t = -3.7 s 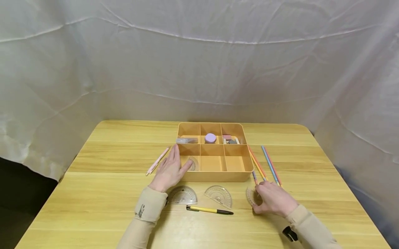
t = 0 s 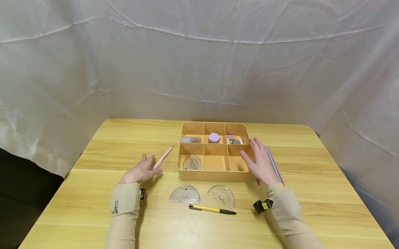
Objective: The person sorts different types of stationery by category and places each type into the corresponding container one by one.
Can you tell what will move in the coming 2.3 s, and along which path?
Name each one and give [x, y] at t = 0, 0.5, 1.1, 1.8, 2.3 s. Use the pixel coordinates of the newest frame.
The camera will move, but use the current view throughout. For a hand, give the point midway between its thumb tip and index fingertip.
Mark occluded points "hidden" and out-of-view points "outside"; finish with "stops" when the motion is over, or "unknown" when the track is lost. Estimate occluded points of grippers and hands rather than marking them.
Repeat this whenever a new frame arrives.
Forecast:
left hand: [158, 162] [160, 161] [174, 175] [186, 191] unknown

